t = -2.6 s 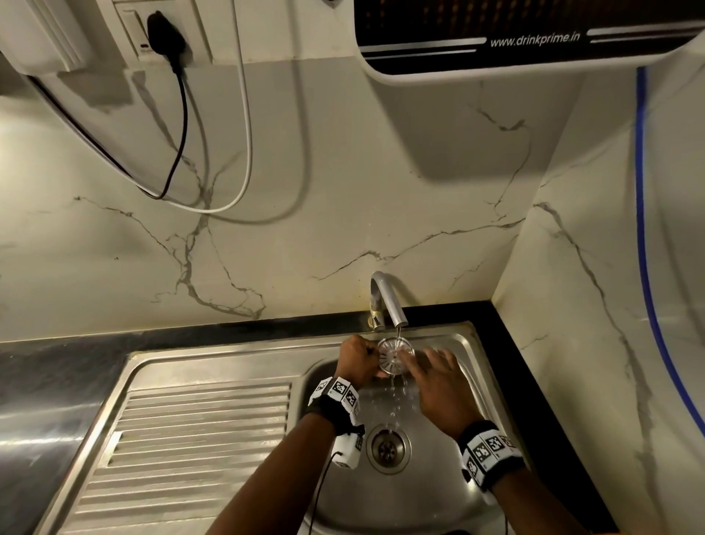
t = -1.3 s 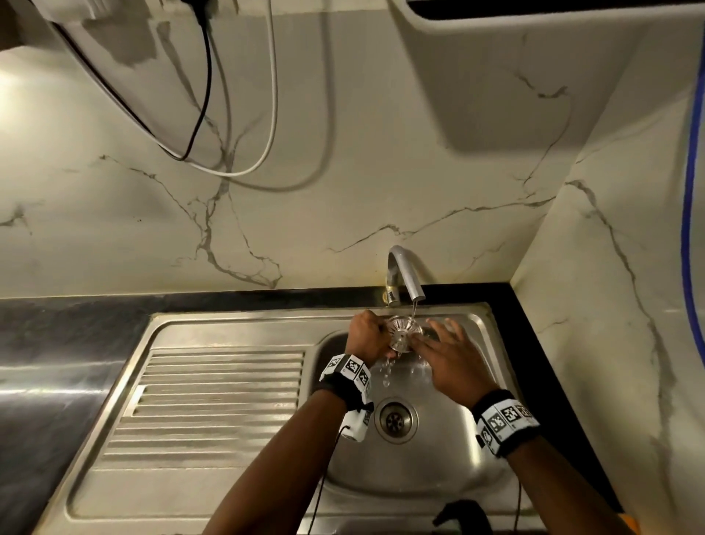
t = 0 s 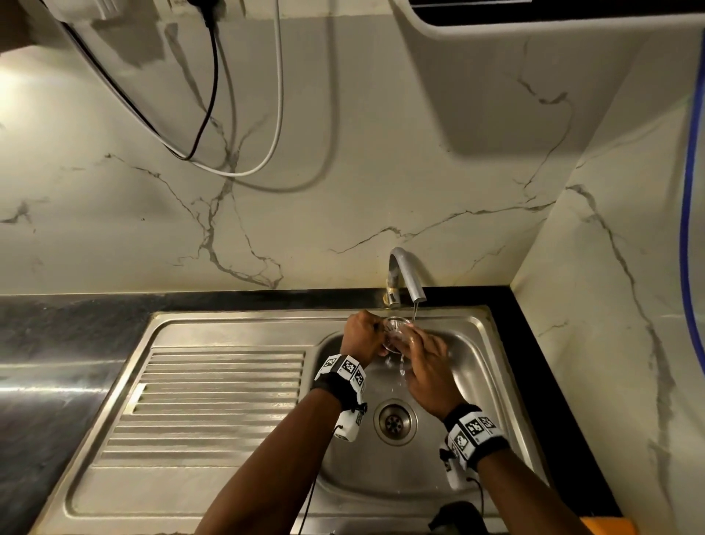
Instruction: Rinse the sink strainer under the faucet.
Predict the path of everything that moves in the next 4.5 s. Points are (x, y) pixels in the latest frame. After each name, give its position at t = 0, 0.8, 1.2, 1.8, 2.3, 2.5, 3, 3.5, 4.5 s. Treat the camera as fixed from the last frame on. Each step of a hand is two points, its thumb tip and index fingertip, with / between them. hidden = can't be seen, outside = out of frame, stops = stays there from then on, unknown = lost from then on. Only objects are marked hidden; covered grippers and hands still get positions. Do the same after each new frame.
left hand: (384, 325)/(387, 339) (389, 334)/(391, 342) (391, 327)/(393, 339) (396, 336)/(400, 347) (386, 331)/(388, 342) (382, 331)/(384, 340) (402, 309)/(399, 321) (398, 318)/(400, 319) (403, 344)/(401, 334)
right hand: (408, 369)/(404, 326) (418, 369)/(422, 322) (420, 354)/(429, 308) (423, 357)/(425, 315) (428, 337)/(422, 332) (402, 328)/(406, 325) (421, 334)/(422, 334) (421, 326)/(419, 315) (404, 324)/(410, 334)

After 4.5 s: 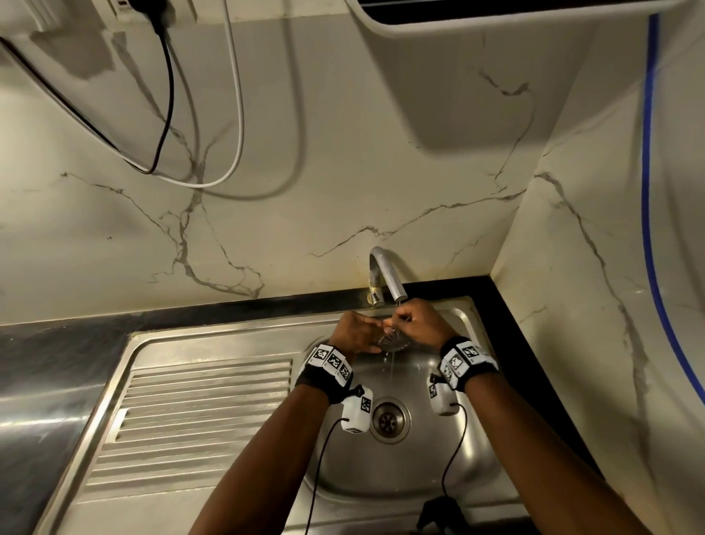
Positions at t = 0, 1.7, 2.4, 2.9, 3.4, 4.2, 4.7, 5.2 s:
round metal sink strainer: (393, 336) (396, 327) (393, 329) (394, 327) (391, 320) (395, 325) (397, 329) (386, 314)
left hand: (389, 343)/(386, 333) (389, 341)/(393, 329) (385, 319)/(386, 321) (388, 311)/(388, 311) (377, 308)/(379, 312) (382, 313)/(381, 313) (382, 324)/(389, 324) (385, 312)/(392, 312)
right hand: (388, 323)/(395, 333) (402, 313)/(401, 319) (397, 313)/(396, 319) (399, 310)/(398, 314) (406, 304)/(411, 315) (407, 304)/(407, 312) (411, 312)/(410, 318) (391, 345)/(392, 306)

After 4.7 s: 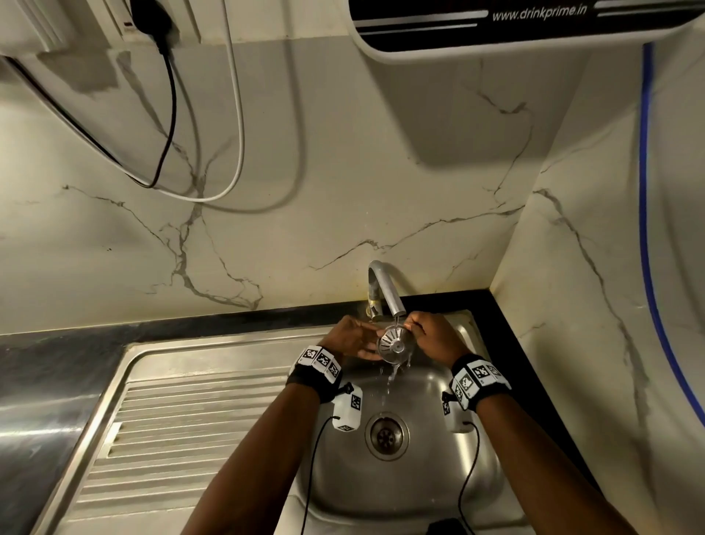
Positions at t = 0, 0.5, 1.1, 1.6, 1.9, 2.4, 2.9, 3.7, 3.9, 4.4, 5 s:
round metal sink strainer: (395, 344) (384, 329) (385, 330) (398, 334) (401, 340) (392, 336) (394, 345) (382, 331) (389, 337) (395, 334) (384, 330)
left hand: (380, 339)/(387, 339) (384, 326)/(391, 327) (387, 322)/(392, 325) (397, 328)/(403, 331) (394, 332)/(403, 332) (388, 324)/(395, 325) (397, 337)/(403, 341) (383, 322)/(389, 326) (387, 327)/(395, 331) (382, 344)/(394, 335) (379, 319)/(387, 313)
right hand: (409, 327)/(409, 333) (390, 360)/(391, 321) (388, 358)/(393, 314) (401, 344)/(395, 317) (392, 317)/(389, 320) (401, 357)/(399, 317) (390, 355)/(397, 315) (392, 371)/(391, 325) (394, 364)/(394, 319) (384, 338)/(386, 322) (396, 360)/(389, 326)

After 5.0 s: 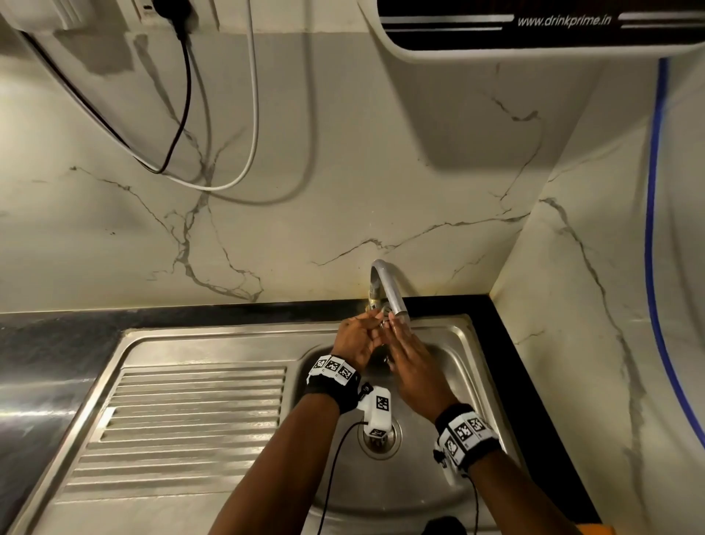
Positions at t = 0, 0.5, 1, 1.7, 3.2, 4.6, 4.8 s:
round metal sink strainer: (384, 329) (387, 335) (392, 337) (379, 327) (385, 329) (393, 334) (394, 342)
left hand: (380, 318)/(388, 312) (384, 330)/(395, 329) (388, 334)/(396, 329) (370, 329)/(380, 321) (376, 324)/(377, 321) (374, 332)/(377, 323) (373, 340)/(373, 335)
right hand: (395, 360)/(390, 325) (390, 354)/(388, 314) (397, 349)/(399, 312) (392, 362)/(388, 324) (397, 336)/(404, 325) (414, 334)/(417, 330) (414, 341)/(416, 337)

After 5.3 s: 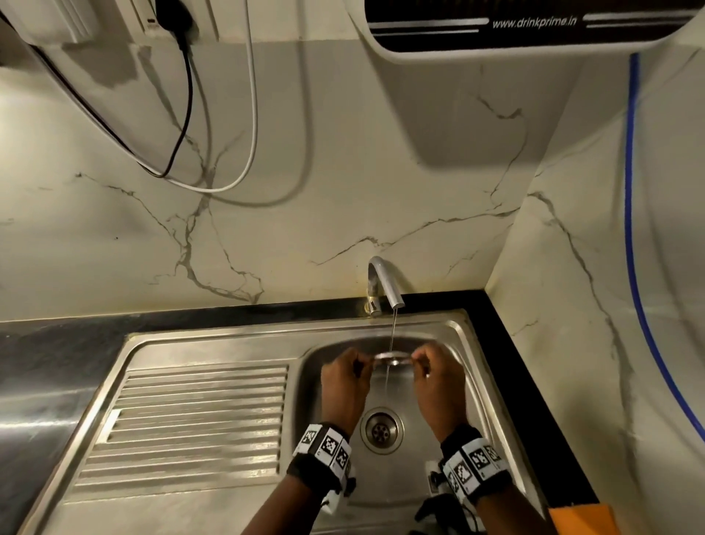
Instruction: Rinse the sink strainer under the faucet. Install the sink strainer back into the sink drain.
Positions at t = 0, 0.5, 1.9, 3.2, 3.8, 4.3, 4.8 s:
round metal sink strainer: (392, 359) (389, 374) (383, 430) stops
left hand: (372, 365)/(374, 368) (370, 379)/(369, 381) (368, 420)/(368, 426) (376, 319)/(371, 318) (389, 367)/(383, 351) (370, 433)/(384, 408) (453, 520)/(463, 508)
right hand: (416, 363)/(414, 363) (416, 377)/(412, 375) (399, 422)/(398, 430) (390, 342)/(389, 355) (397, 381)/(397, 387) (407, 421)/(403, 420) (493, 529)/(486, 519)

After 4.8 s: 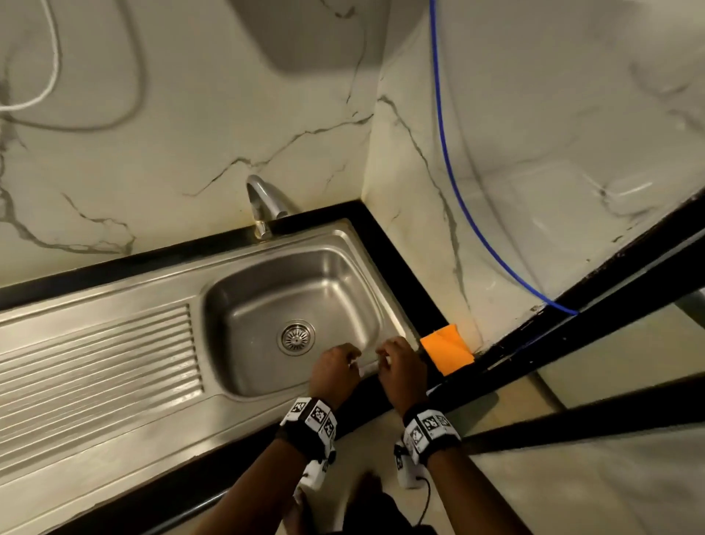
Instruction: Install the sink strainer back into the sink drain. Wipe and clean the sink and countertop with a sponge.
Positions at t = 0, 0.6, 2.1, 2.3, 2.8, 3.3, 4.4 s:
orange sponge cloth: (447, 349) (444, 346) (390, 374) (333, 401) (191, 461) (281, 422) (70, 533)
left hand: (356, 363)/(363, 354) (370, 403)/(365, 376) (290, 433)/(293, 402) (278, 451)/(283, 414) (200, 490)/(201, 487) (283, 455)/(284, 438) outside
right hand: (383, 359)/(379, 355) (432, 368)/(433, 334) (365, 400)/(384, 361) (301, 441)/(322, 388) (181, 519)/(182, 454) (288, 459)/(274, 420) outside

